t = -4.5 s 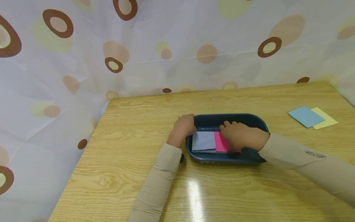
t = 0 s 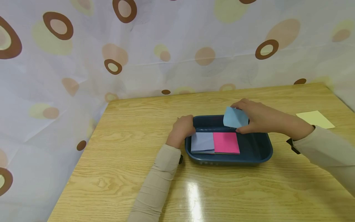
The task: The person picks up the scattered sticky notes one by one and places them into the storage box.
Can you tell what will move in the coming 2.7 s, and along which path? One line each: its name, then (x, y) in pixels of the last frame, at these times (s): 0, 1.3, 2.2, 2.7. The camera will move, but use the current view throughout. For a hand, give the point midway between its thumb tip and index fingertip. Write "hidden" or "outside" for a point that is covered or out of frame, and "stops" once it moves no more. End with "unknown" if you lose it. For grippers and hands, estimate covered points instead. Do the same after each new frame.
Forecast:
light blue sticky note pad: (236, 118) (227, 139) (226, 142) (227, 142)
right hand: (235, 119) (225, 140) (224, 143) (224, 144)

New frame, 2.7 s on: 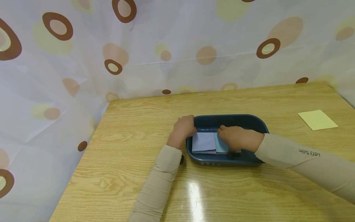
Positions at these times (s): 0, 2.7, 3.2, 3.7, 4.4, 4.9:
yellow sticky note pad: (318, 120) hidden hidden hidden (238, 118) (225, 134)

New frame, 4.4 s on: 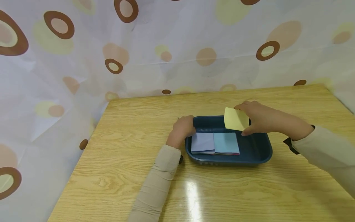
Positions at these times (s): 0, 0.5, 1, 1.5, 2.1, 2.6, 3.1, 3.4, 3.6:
yellow sticky note pad: (237, 119) (225, 135) (227, 140) (226, 141) stops
left hand: (197, 124) (197, 124) (197, 124) (197, 124) (197, 124) (197, 124) (192, 121) (190, 133) (190, 135)
right hand: (239, 121) (229, 136) (230, 140) (229, 143) (229, 144) (228, 144) (244, 125) (267, 137) (267, 141)

